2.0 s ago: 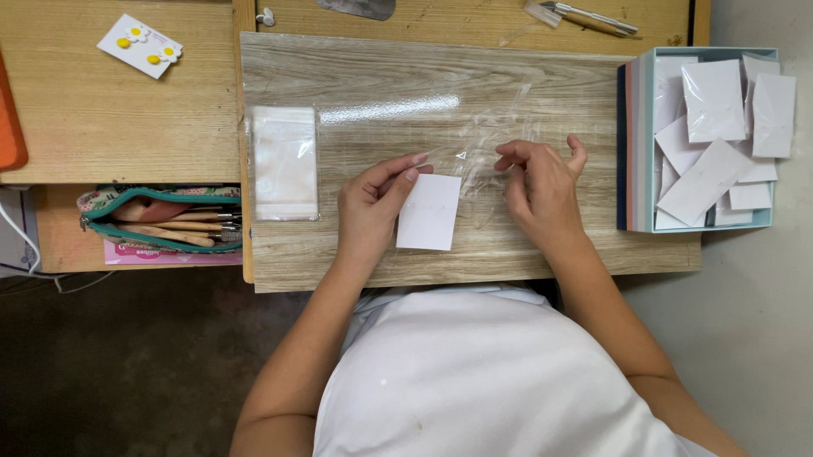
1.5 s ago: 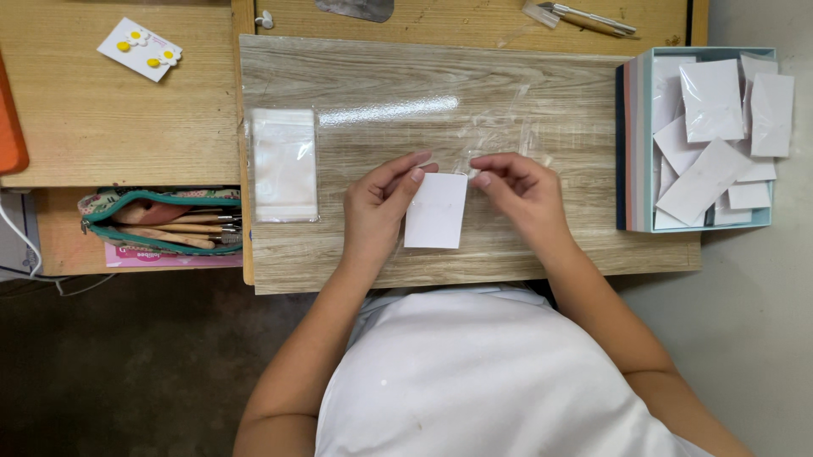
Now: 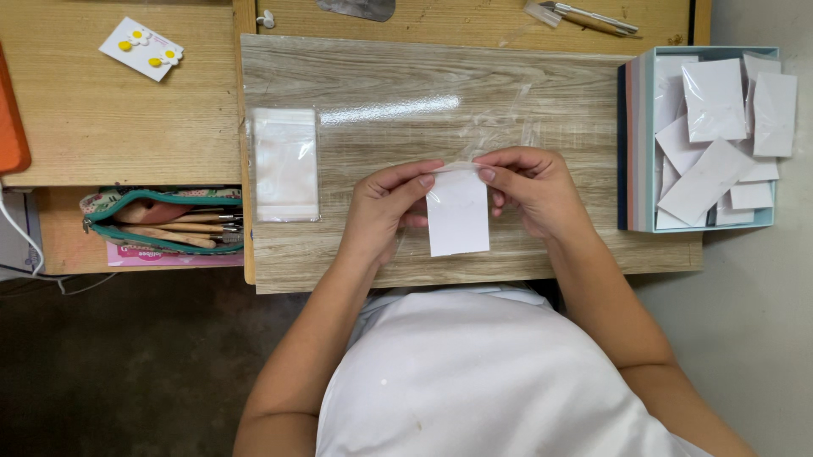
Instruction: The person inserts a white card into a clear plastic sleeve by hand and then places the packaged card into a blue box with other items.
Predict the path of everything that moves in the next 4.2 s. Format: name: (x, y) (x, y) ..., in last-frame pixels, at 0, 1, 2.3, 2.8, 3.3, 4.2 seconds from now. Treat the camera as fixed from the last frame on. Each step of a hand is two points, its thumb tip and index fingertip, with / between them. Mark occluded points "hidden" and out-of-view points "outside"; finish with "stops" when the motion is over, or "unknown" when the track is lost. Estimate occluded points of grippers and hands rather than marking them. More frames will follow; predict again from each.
white card in clear sleeve: (457, 213) (465, 221) (467, 232) (468, 233) (463, 231) (457, 204)
left hand: (433, 179)/(433, 162) (430, 194)/(441, 191) (432, 191)/(444, 197) (432, 195)/(443, 204) (433, 188)/(440, 198) (435, 186)/(448, 156)
right hand: (480, 173)/(480, 160) (487, 179)/(496, 184) (501, 196)/(498, 208) (501, 196)/(499, 211) (499, 195)/(495, 209) (477, 189)/(470, 181)

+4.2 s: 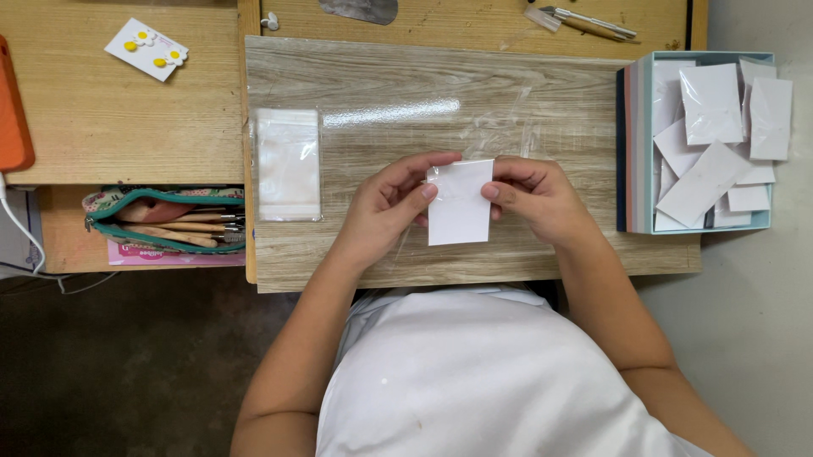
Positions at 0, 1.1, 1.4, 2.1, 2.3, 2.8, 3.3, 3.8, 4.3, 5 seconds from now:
white card in clear sleeve: (460, 203) (465, 197) (460, 178) (463, 170) (482, 164) (704, 150) (706, 144) (682, 151) (681, 156) (688, 161)
left hand: (438, 185)/(451, 155) (445, 190)/(461, 141) (431, 174)/(438, 131) (457, 175)/(449, 139) (474, 176)/(470, 136) (726, 158)/(757, 98) (729, 158)/(752, 98) (693, 198)/(741, 93) (703, 199)/(750, 96) (706, 213)/(747, 96)
right hand: (479, 189)/(473, 181) (481, 185)/(480, 179) (475, 186)/(472, 161) (480, 169)/(486, 136) (521, 157)/(535, 130) (776, 154)/(797, 136) (752, 148)/(762, 108) (713, 152)/(732, 108) (730, 150)/(757, 107) (743, 152)/(782, 108)

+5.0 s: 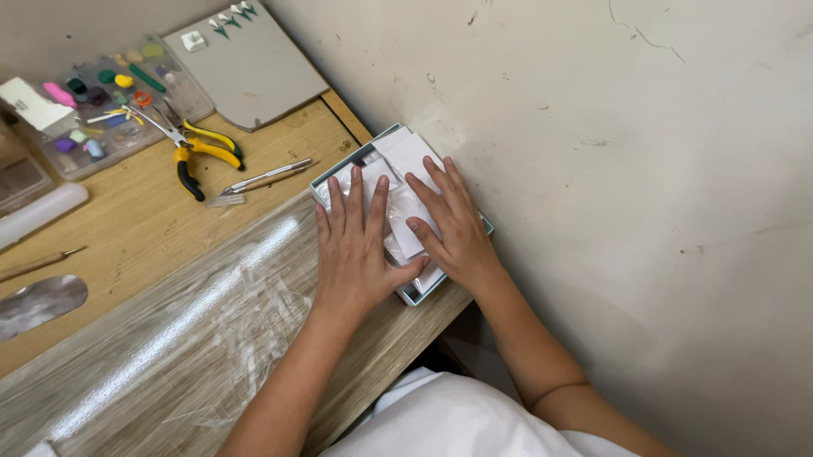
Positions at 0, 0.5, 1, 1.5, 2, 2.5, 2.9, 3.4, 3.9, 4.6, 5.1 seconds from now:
pile of clear plastic strips: (254, 333) (254, 333) (254, 333) (254, 333) (254, 333) (254, 333) (241, 325) (239, 334) (247, 354) (229, 352) (251, 353)
empty clear plastic sleeve: hidden hidden hidden hidden hidden (179, 443) (159, 453) outside outside stops
left hand: (432, 264)/(385, 178) (362, 314)/(273, 233) outside outside outside (184, 450)/(147, 434) outside/(134, 446) outside (183, 446)/(154, 430) (277, 363)/(264, 354) (238, 350)/(235, 347)
right hand: (409, 219)/(407, 176) (331, 276)/(320, 221) (146, 447)/(104, 409) outside outside (218, 425)/(197, 417) (250, 376)/(241, 373) (219, 414)/(205, 410) (262, 358)/(222, 358) (278, 338)/(218, 315) (293, 342)/(243, 297)

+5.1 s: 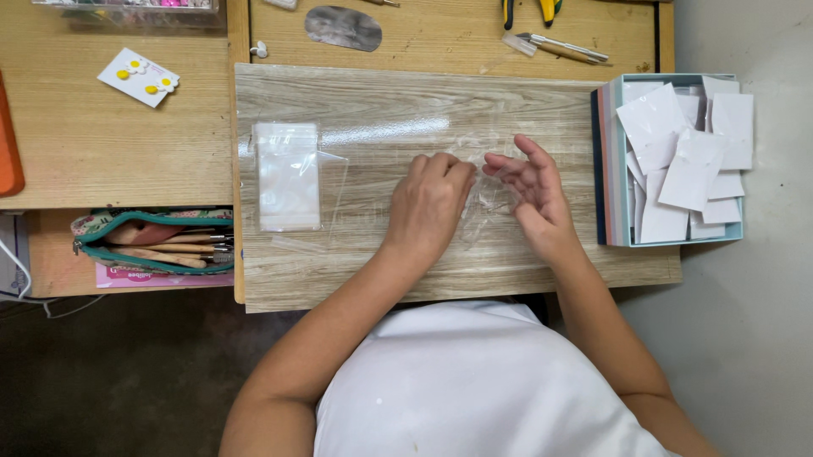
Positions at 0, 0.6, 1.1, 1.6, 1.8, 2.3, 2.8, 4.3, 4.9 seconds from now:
left hand: (470, 179)/(468, 175) (488, 182)/(490, 181) (466, 168)/(484, 139) (488, 180)/(487, 143) (517, 208)/(510, 168) (481, 182)/(482, 183) (515, 195)/(503, 195) (457, 193)/(466, 142) (473, 174)/(477, 154)
right hand: (514, 206)/(520, 137) (511, 216)/(527, 138) (531, 209)/(567, 124) (558, 200)/(566, 122) (567, 200)/(553, 126) (594, 205)/(572, 125) (608, 199)/(574, 125) (489, 203)/(470, 189) (506, 190)/(495, 182)

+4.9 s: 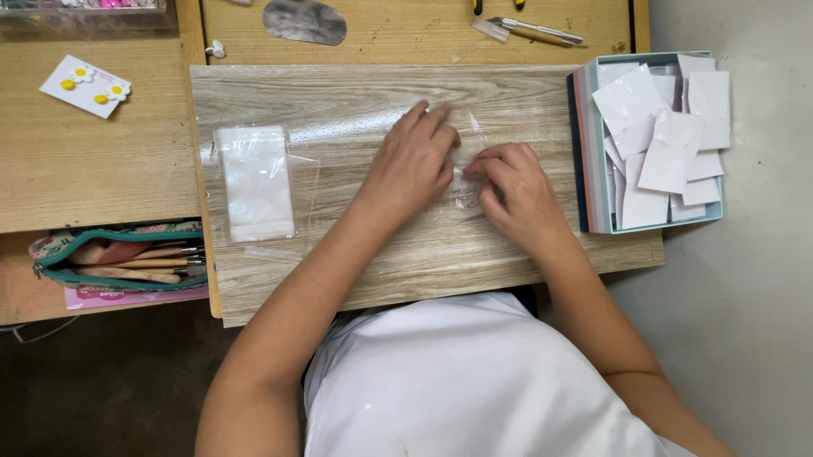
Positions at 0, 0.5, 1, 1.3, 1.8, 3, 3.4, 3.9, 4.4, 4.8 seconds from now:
pile of clear plastic strips: (462, 180) (464, 197) (485, 204) (488, 198) (452, 201) (406, 209) (425, 209) (440, 213) (460, 216) (450, 215)
left hand: (450, 167)/(452, 147) (466, 237)/(462, 186) (485, 290)/(475, 166) (481, 225)/(480, 161) (453, 204)/(434, 154) (334, 170)/(384, 133) (315, 170)/(388, 123) (399, 181)/(404, 171) (482, 213)/(474, 204) (423, 191)/(417, 185)
right hand: (484, 182)/(472, 175) (481, 176)/(466, 135) (513, 196)/(535, 137) (500, 209)/(508, 161) (430, 244)/(478, 157) (417, 227)/(413, 204) (424, 218)/(425, 212) (445, 241)/(442, 168) (554, 220)/(457, 157) (588, 197)/(498, 139)

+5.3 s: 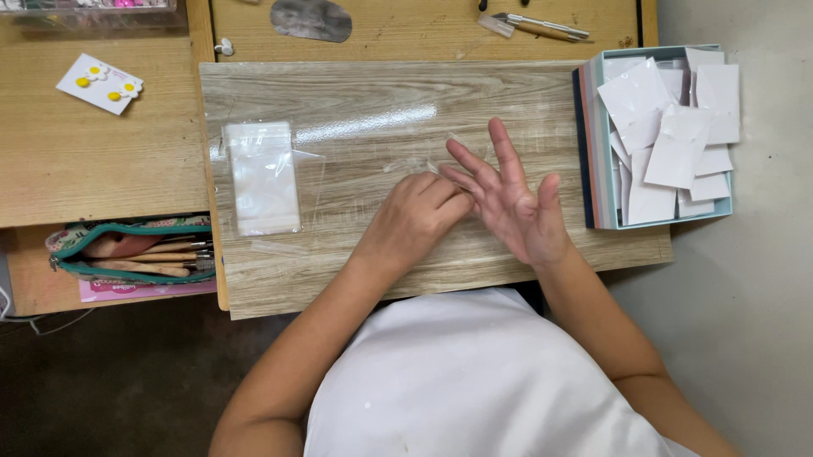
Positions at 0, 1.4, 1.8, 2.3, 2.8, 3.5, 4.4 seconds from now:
pile of clear plastic strips: (451, 201) (447, 205) (422, 208) (427, 207) (441, 208) (419, 196) (423, 201)
left hand: (469, 209)/(464, 206) (415, 187)/(427, 185) (391, 196)/(403, 198) (386, 167)/(421, 181) (331, 159)/(394, 148) (274, 164)/(341, 123) (421, 239)/(368, 173)
right hand: (561, 180)/(495, 122) (459, 211)/(493, 134) (405, 261)/(416, 146) (411, 213)/(413, 171) (417, 237)/(426, 189) (425, 217)/(432, 200) (467, 221)/(452, 202)

